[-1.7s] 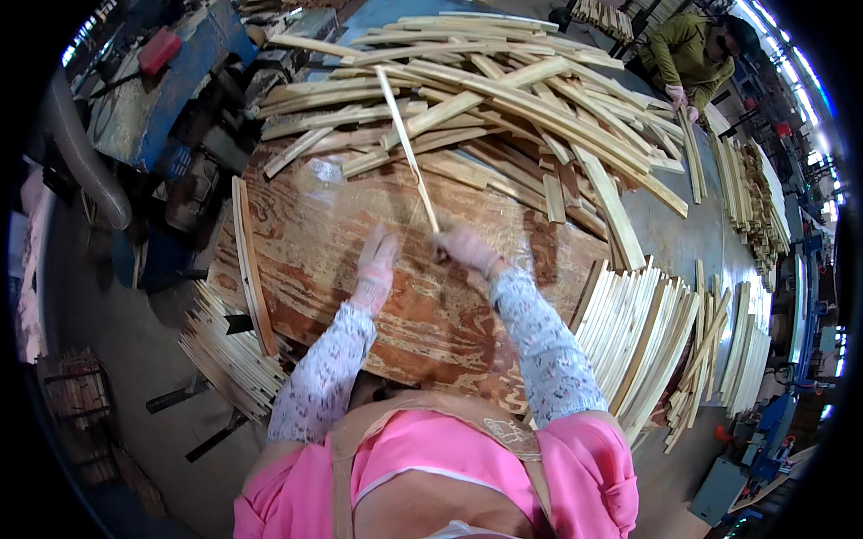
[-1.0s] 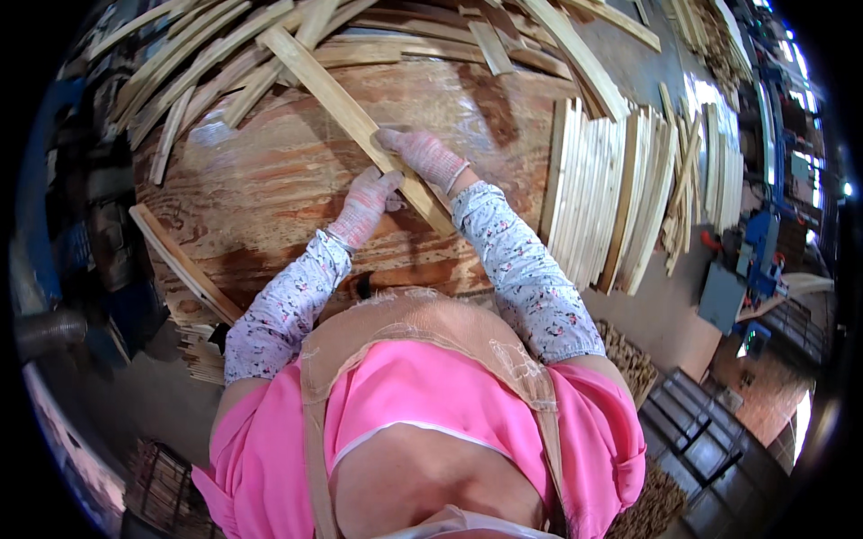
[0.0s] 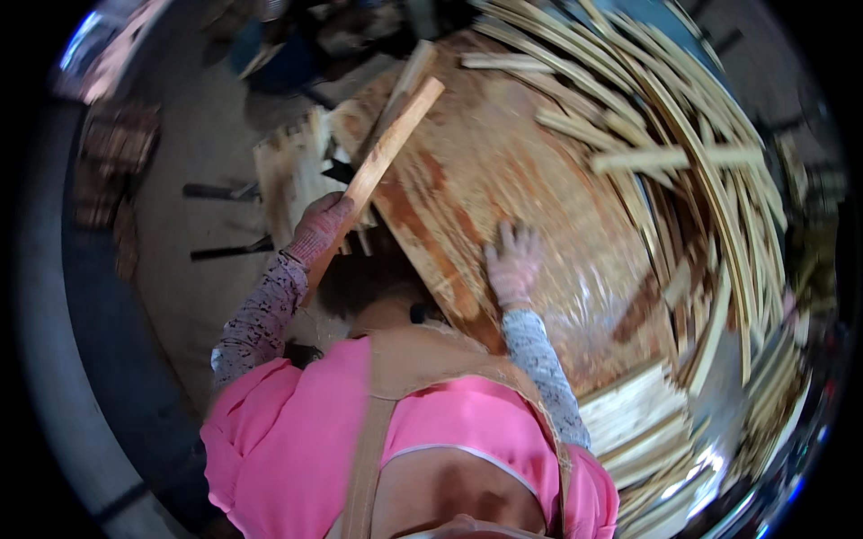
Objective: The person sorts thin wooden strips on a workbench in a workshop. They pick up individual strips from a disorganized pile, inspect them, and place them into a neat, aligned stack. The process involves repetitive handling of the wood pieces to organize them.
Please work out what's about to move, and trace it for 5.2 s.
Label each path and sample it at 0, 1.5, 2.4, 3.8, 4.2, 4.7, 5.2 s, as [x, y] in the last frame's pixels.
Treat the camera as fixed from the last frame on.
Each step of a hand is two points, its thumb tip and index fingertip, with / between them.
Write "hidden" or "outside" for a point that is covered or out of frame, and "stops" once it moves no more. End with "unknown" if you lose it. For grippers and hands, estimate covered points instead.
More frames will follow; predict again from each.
pale wooden strip: hidden [554, 64] [547, 189] [602, 385] [613, 380] hidden hidden
pale wooden strip: [674, 159] [674, 159] [674, 159] [673, 173] [598, 282] [627, 400] [634, 415]
left hand: [345, 201]/[353, 206] [506, 80]/[509, 55] [551, 139]/[530, 131] [624, 220]/[617, 208] [535, 334]/[530, 324] [560, 356]/[561, 340] [643, 335]/[657, 319]
right hand: [490, 245]/[507, 223] [491, 242]/[513, 224] [535, 222]/[538, 220] [582, 396]/[606, 399] [573, 293]/[578, 292] [595, 396]/[623, 393] [607, 426]/[614, 426]

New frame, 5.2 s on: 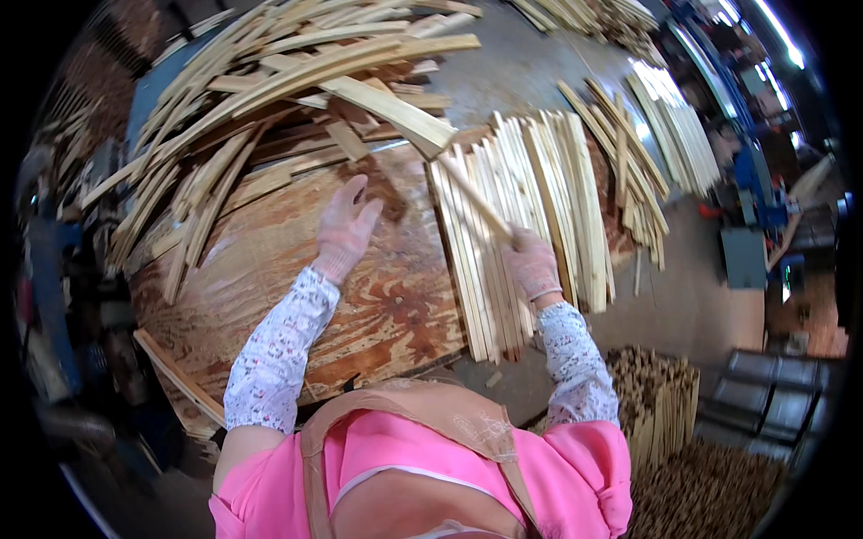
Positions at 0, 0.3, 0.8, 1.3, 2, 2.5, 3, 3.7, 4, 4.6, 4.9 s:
pale wooden strip: [485, 213] [538, 192] [537, 209] stops
pale wooden strip: [388, 110] [387, 113] [356, 232] [248, 289] [264, 333] [265, 318] [265, 318] [273, 309] [259, 325] [317, 313] [386, 286]
tan wooden strip: hidden hidden [375, 198] [376, 261] [452, 292] hidden hidden hidden hidden hidden hidden
tan wooden strip: hidden hidden [278, 164] [278, 164] [278, 164] [224, 268] [238, 301] [441, 259] [438, 241] hidden hidden
pale wooden strip: hidden hidden [379, 123] [379, 123] [358, 152] [402, 219] [432, 251] hidden hidden hidden hidden
left hand: [379, 202]/[369, 180] [383, 106]/[385, 108] [385, 276]/[391, 266] [270, 346]/[265, 342] [280, 358]/[298, 357] [263, 283]/[225, 293] [263, 316]/[260, 303] [303, 345]/[273, 323] [269, 347]/[265, 323] [319, 325]/[323, 308] [365, 298]/[352, 284]
right hand: [503, 240]/[510, 228] [540, 221]/[555, 204] [415, 225]/[414, 211] [415, 209]/[409, 216] [391, 188]/[406, 156] [418, 266]/[430, 260] [397, 278]/[410, 253] [438, 311]/[450, 296] [433, 292]/[445, 274] [326, 327]/[328, 295] [406, 334]/[413, 299]

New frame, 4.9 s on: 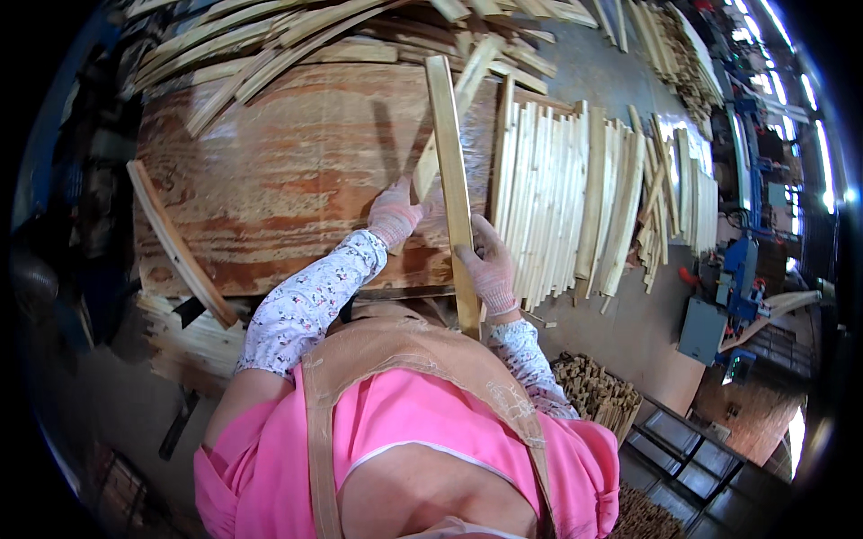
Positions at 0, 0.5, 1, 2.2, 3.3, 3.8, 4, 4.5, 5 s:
pale wooden strip: [454, 195] [522, 202] [367, 161] [210, 314] [182, 305] [182, 318] [179, 338] [204, 314] [208, 311]
pale wooden strip: [440, 137] [492, 205] hidden hidden hidden hidden hidden hidden hidden
left hand: [422, 200]/[409, 183] [467, 290]/[455, 251] [398, 215]/[398, 193] [215, 310]/[214, 320] [209, 317]/[215, 319] [191, 330]/[198, 317] [195, 340]/[199, 334] [205, 305]/[206, 316] [205, 313]/[209, 315]
right hand: [456, 247]/[472, 218] [512, 243]/[528, 224] [407, 226]/[404, 192] [233, 326]/[219, 313] [245, 344]/[231, 316] [235, 354]/[225, 329] [239, 360]/[223, 338] [266, 367]/[253, 345] [263, 368]/[254, 349]

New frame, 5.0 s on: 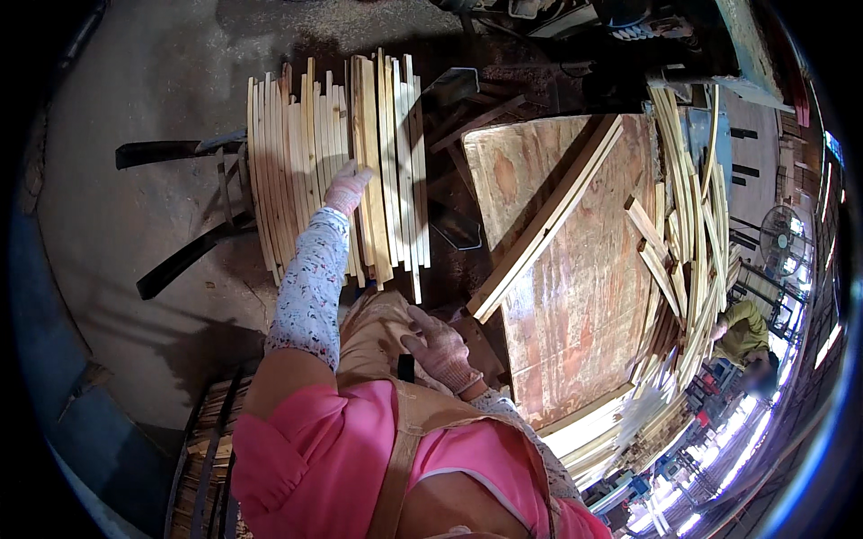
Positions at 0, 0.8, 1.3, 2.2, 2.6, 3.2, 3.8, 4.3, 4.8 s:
pale wooden strip: hidden hidden hidden [623, 304] [601, 373] [577, 393] [576, 444] hidden hidden
pale wooden strip: hidden hidden hidden [652, 236] [651, 231] [628, 294] [595, 341] [577, 389] [582, 396]
left hand: [369, 168]/[353, 161] [373, 151]/[355, 144] [354, 162]/[354, 152] [538, 294]/[544, 268] [622, 211]/[636, 186] [596, 314]/[597, 296] [572, 362]/[575, 343] [559, 405]/[561, 398] [635, 283]/[638, 275]
right hand: [403, 339]/[409, 309] [413, 337]/[421, 307] [419, 353]/[418, 328] [629, 309]/[623, 304] [573, 398]/[580, 392] [548, 406]/[561, 407] [562, 450]/[563, 454] [581, 392]/[574, 385] [562, 407]/[576, 410]

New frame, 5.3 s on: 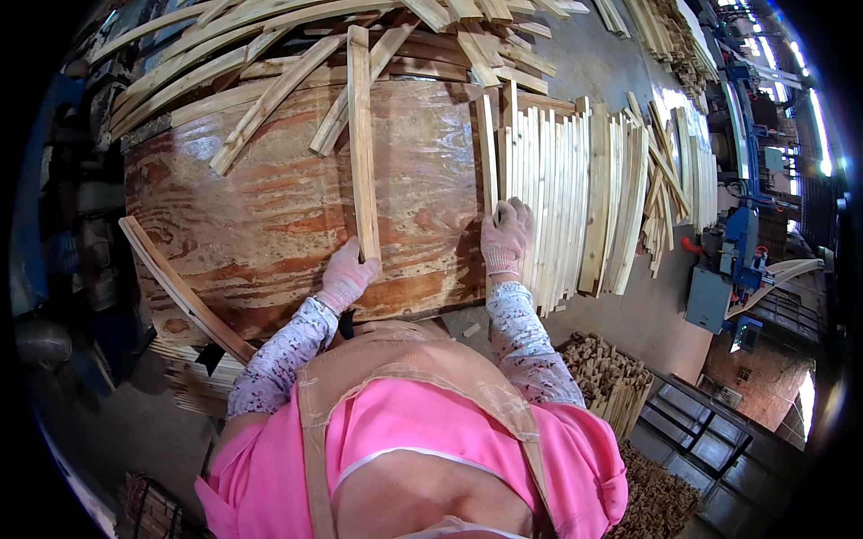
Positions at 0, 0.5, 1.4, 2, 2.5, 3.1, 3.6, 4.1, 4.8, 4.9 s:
pale wooden strip: [491, 182] [586, 179] hidden hidden hidden hidden hidden hidden hidden hidden
tan wooden strip: [361, 146] [387, 162] [434, 173] [501, 199] hidden hidden hidden hidden hidden hidden
pale wooden strip: [361, 88] [361, 88] [361, 88] [372, 133] [426, 194] [495, 204] hidden hidden hidden hidden
pale wooden strip: [274, 98] [274, 98] [274, 98] [274, 98] [274, 98] [339, 164] [465, 183] [486, 187] hidden hidden
tan wooden strip: hidden hidden hidden outside outside outside outside outside [302, 56] [302, 56]
tan wooden strip: hidden hidden hidden hidden hidden outside outside outside [408, 175] [419, 184]
left hand: [374, 260]/[361, 247] [390, 276]/[379, 260] [411, 189]/[403, 167] [355, 222]/[366, 213] [403, 244]/[394, 226] [339, 225]/[334, 221] [402, 116]/[397, 125] [434, 11]/[424, 17] [344, 181]/[328, 170] [337, 167]/[321, 157]
right hand: [493, 217]/[503, 205] [581, 207]/[588, 199] [426, 201]/[454, 171] [497, 237]/[509, 224] [423, 200]/[428, 196] [477, 224]/[501, 202] [462, 234]/[477, 212] [477, 234]/[495, 214] [411, 206]/[428, 189] [413, 215]/[433, 198]

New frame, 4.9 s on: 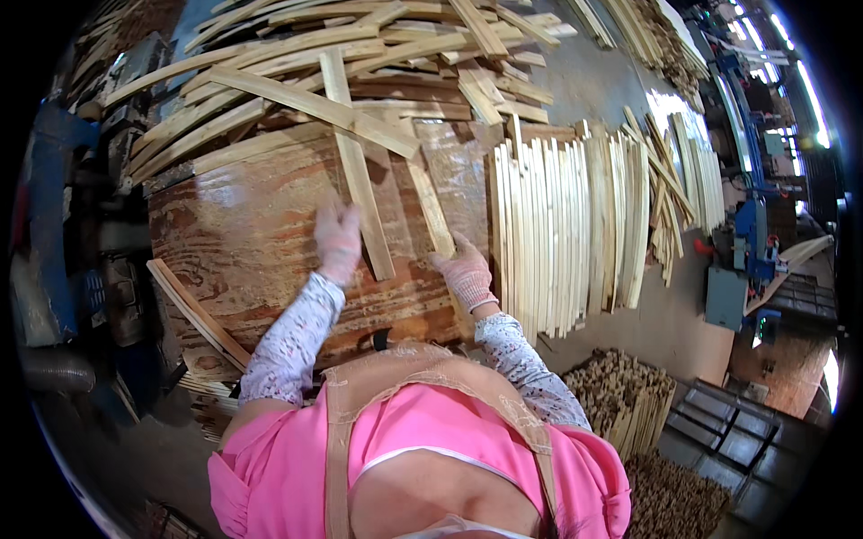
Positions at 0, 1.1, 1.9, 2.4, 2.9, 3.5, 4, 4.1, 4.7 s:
tan wooden strip: [316, 105] [361, 148] [491, 253] hidden hidden hidden hidden hidden hidden
tan wooden strip: [438, 226] [560, 244] [571, 218] [357, 310] [201, 302] [188, 280] hidden hidden hidden
pale wooden strip: [355, 164] [355, 164] [355, 164] [355, 164] [355, 164] [419, 188] [488, 194] hidden hidden
pale wooden strip: hidden hidden hidden hidden hidden [208, 135] [238, 148] [326, 158] [488, 213]
left hand: [359, 210]/[342, 201] [416, 224]/[402, 210] [502, 352]/[477, 313] [377, 302]/[359, 296] [248, 330]/[222, 327] [230, 135]/[244, 139] [304, 184]/[302, 190] [377, 251]/[374, 241] [331, 65]/[334, 51]
right hand: [433, 252]/[450, 233] [552, 246]/[541, 237] [569, 228]/[564, 218] [419, 281]/[393, 269] [350, 199]/[342, 155] [422, 217]/[424, 202] [460, 223]/[483, 191] [377, 192]/[392, 165] [477, 255]/[497, 237]

